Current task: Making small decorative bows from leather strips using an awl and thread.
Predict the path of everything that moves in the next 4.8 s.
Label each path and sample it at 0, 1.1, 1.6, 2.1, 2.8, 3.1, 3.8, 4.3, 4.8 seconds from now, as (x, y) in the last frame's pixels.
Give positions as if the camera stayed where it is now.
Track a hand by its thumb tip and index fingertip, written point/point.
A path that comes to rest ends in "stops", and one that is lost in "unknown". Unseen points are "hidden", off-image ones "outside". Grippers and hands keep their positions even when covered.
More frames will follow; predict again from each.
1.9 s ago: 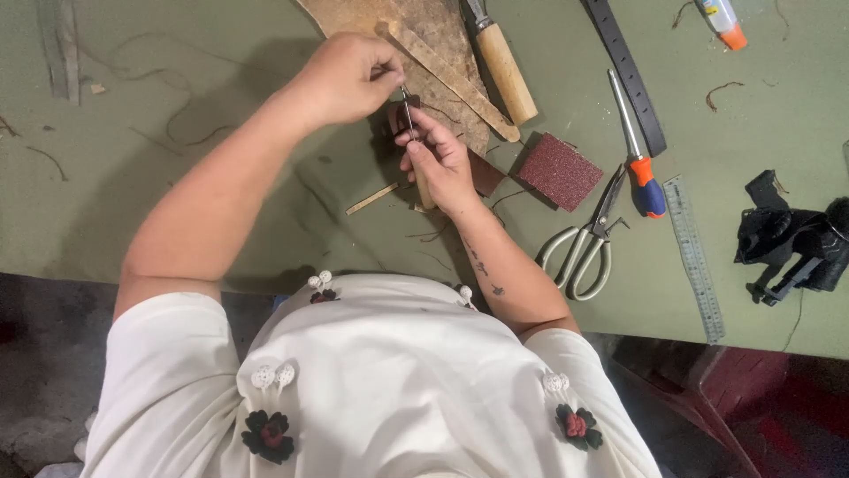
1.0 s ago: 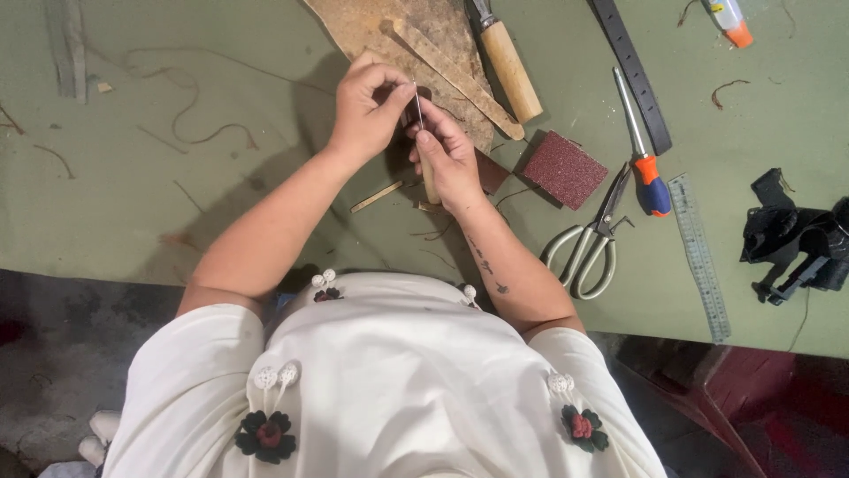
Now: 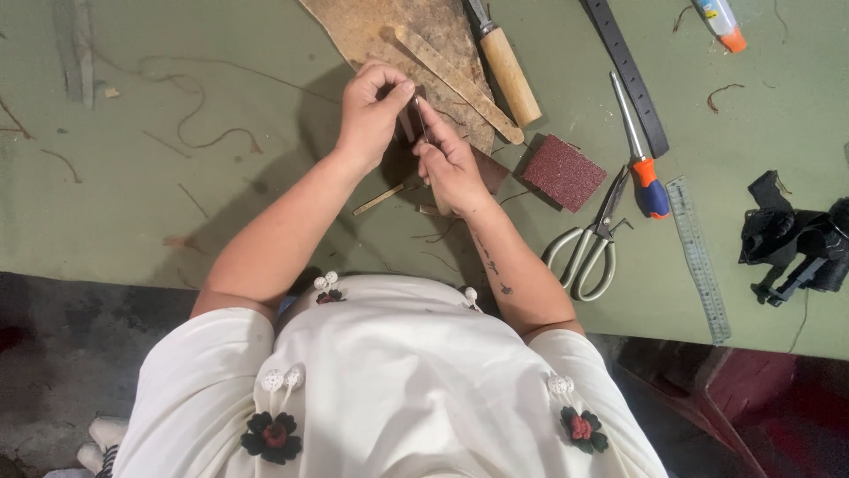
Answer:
wooden-handled awl: (428, 143) (429, 145) (425, 147) (437, 146) (587, 184) (704, 217) (767, 286) (420, 141) (418, 126)
brown leather strip: (413, 122) (412, 118) (410, 121) (423, 126) (423, 133) (409, 127) (404, 117) (386, 110) (398, 97)
long brown thread: (170, 76) (170, 77) (169, 76) (166, 77) (489, 120) (593, 158) (588, 227) (512, 196) (512, 196)
left hand: (411, 87)/(407, 94) (410, 77)/(410, 91) (410, 78)/(410, 87) (417, 99)/(418, 107) (382, 82)/(384, 91) (356, 64)/(359, 75) (339, 49)/(333, 41) (362, 67)/(362, 70) (367, 71)/(372, 67)
right hand: (423, 147)/(421, 100) (423, 143)/(421, 118) (417, 147)/(417, 121) (427, 137)/(442, 99) (605, 162)/(644, 132) (724, 200)/(773, 187) (810, 301)/(794, 290) (403, 131)/(396, 106) (402, 119)/(405, 78)

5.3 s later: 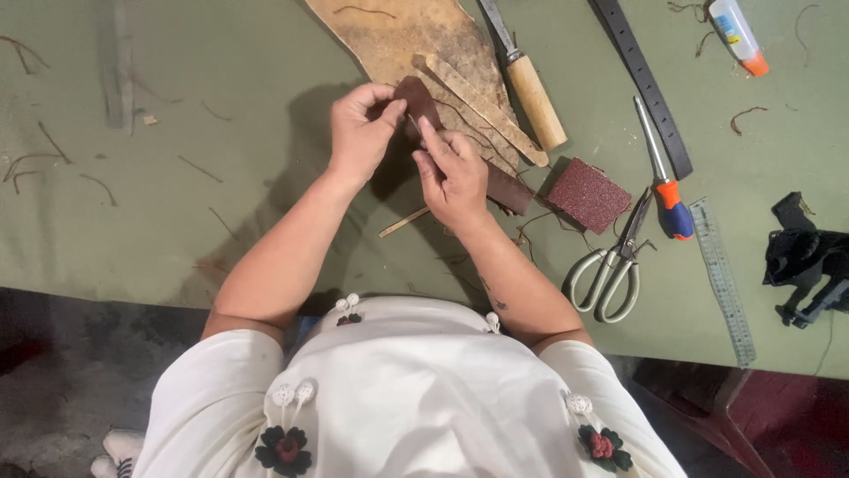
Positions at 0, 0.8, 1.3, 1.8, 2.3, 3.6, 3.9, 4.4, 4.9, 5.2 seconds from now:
wooden-handled awl: (430, 153) (436, 150) (437, 150) (448, 151) (474, 152) (439, 167) stops
brown leather strip: (427, 117) (433, 122) (434, 118) (424, 123) (443, 125) (436, 124) (437, 124) (438, 126) (437, 124) (433, 120)
left hand: (401, 103)/(402, 105) (406, 110)/(414, 108) (407, 111)/(412, 98) (401, 105)/(404, 93) (426, 137)/(428, 101) (409, 118)/(407, 130) (407, 119)/(405, 131) (407, 123)/(404, 134) (404, 123)/(408, 132) (411, 122)/(415, 127)
right hand: (419, 151)/(424, 124) (421, 146)/(424, 117) (423, 147)/(424, 119) (430, 146)/(435, 113) (457, 138)/(457, 108) (424, 168)/(430, 134) stops

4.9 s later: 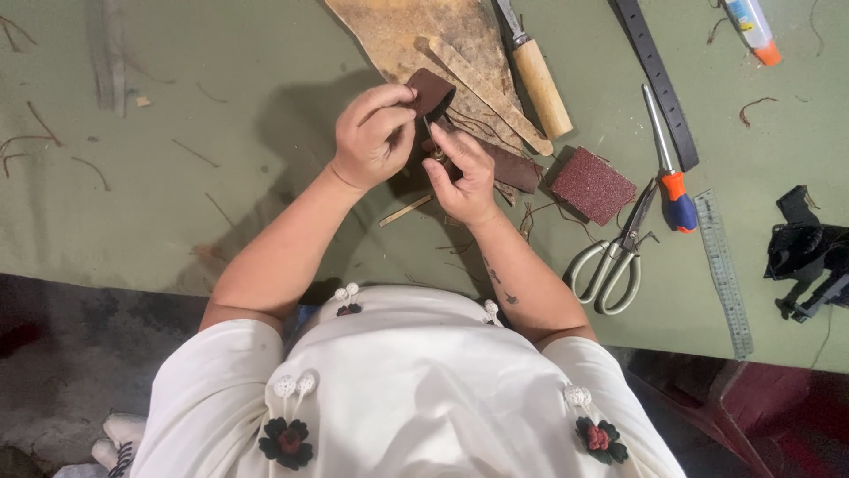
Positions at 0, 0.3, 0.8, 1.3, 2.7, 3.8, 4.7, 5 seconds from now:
wooden-handled awl: (443, 158) (445, 155) (447, 150) (450, 161) (472, 172) (466, 183) stops
brown leather strip: (440, 109) (436, 105) (440, 105) (426, 125) (376, 116) (375, 117) (416, 170) (358, 141)
long brown thread: (491, 130) (491, 130) (491, 130) (491, 130) (491, 130) (543, 204) stops
left hand: (406, 107)/(410, 117) (414, 106)/(417, 111) (420, 105)/(421, 109) (432, 105)/(424, 78) (457, 152)/(472, 116) (448, 134)/(441, 145) (409, 118)/(413, 114) (462, 172)/(463, 160)
right hand: (427, 159)/(434, 128) (430, 158)/(435, 124) (434, 151)/(438, 117) (444, 172)/(452, 134) (468, 165)/(464, 140) (454, 177)/(449, 155) (463, 182)/(456, 156) (460, 181)/(455, 158)

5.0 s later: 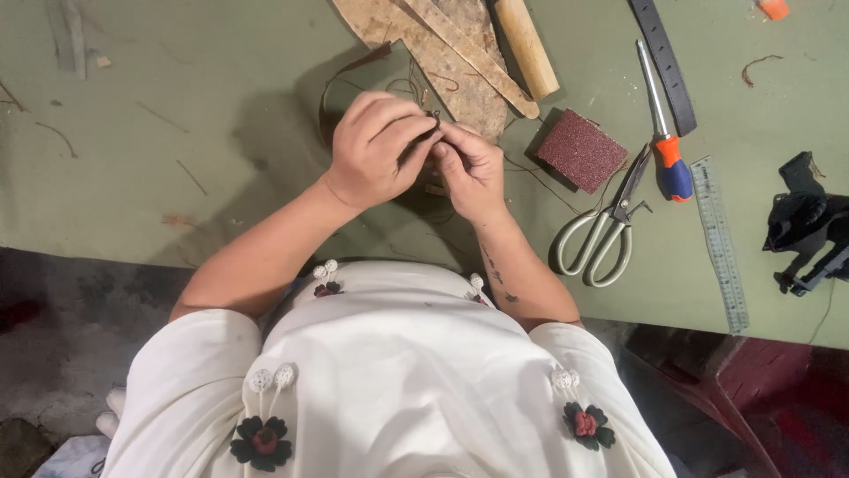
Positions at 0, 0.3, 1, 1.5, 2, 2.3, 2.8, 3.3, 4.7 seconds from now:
wooden-handled awl: (442, 149) (448, 149) (449, 150) (452, 143) (447, 144) (447, 145) (445, 147) (449, 148) (503, 171)
brown leather strip: (326, 101) (326, 99) (335, 95) (338, 91) (346, 91) (346, 90) (348, 91) (347, 87) (365, 81)
long brown thread: (531, 173) (531, 173) (531, 173) (531, 173) (531, 173) (531, 173) (531, 173) (531, 173) (476, 122)
left hand: (435, 133)/(436, 120) (430, 129)/(432, 124) (422, 115)/(422, 117) (433, 97)/(432, 96) (418, 89)/(422, 90) (418, 88)/(421, 91) (410, 89)/(413, 94) (424, 80)/(425, 80) (439, 114)/(439, 114)
right hand: (439, 147)/(434, 122) (438, 147)/(432, 126) (432, 150)/(427, 126) (441, 136)/(437, 107) (436, 139)/(431, 107) (437, 139)/(429, 106) (439, 137)/(426, 103) (439, 140)/(438, 102) (494, 165)/(486, 142)

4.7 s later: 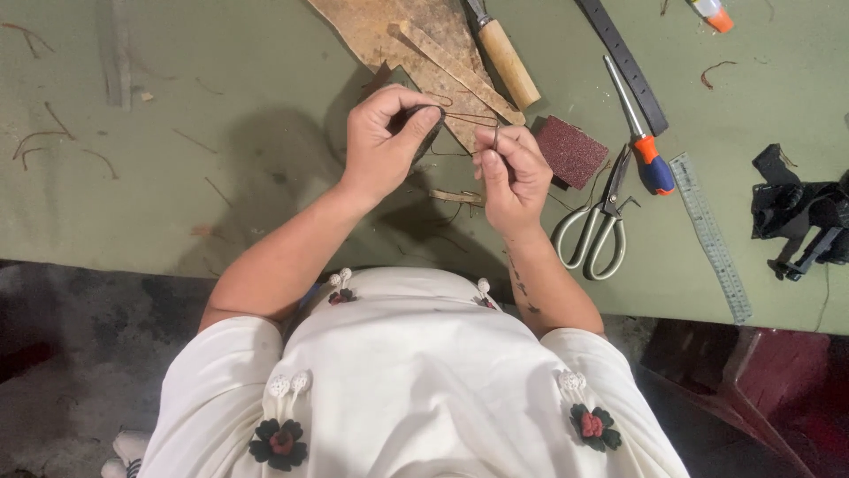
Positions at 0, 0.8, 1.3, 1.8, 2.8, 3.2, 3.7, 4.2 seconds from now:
wooden-handled awl: (496, 157) (478, 160) (672, 171) (664, 183) (493, 136) (450, 121) (440, 129) (440, 127)
brown leather strip: (374, 85) (349, 82) (356, 105) (95, 28) (280, 110) (294, 125) (313, 132) (314, 132)
long brown thread: (470, 118) (448, 117) (562, 91) (358, 96) (259, 53) stops
left hand: (438, 110)/(437, 110) (432, 96)/(429, 96) (354, 45)/(355, 50) outside (389, 101)/(385, 76) (395, 88)/(402, 86) (414, 75)/(423, 68) (411, 76)/(423, 72)
right hand: (488, 151)/(480, 134) (465, 155)/(459, 132) (716, 157)/(738, 132) (689, 138)/(709, 113) (480, 132)/(487, 111) (439, 116)/(449, 78) (434, 134)/(434, 101) (435, 133)/(436, 100)

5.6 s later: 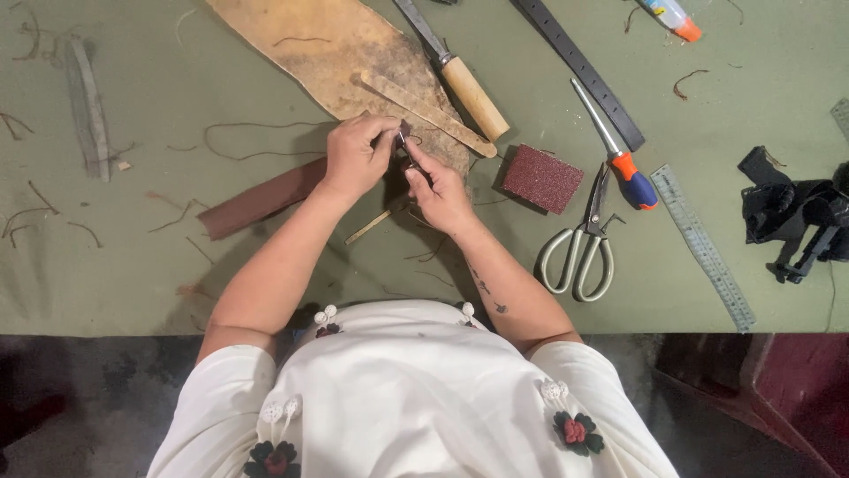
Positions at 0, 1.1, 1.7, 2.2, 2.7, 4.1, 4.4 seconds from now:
brown leather strip: (300, 183) (295, 180) (288, 179) (315, 171) (309, 175) (273, 180) (336, 165)
long brown thread: (225, 125) (225, 125) (227, 122) (334, 119) hidden (158, 116) (159, 115)
left hand: (393, 129)/(400, 128) (385, 126)/(397, 102) (394, 135)/(409, 103) (295, 102)/(301, 99) unknown

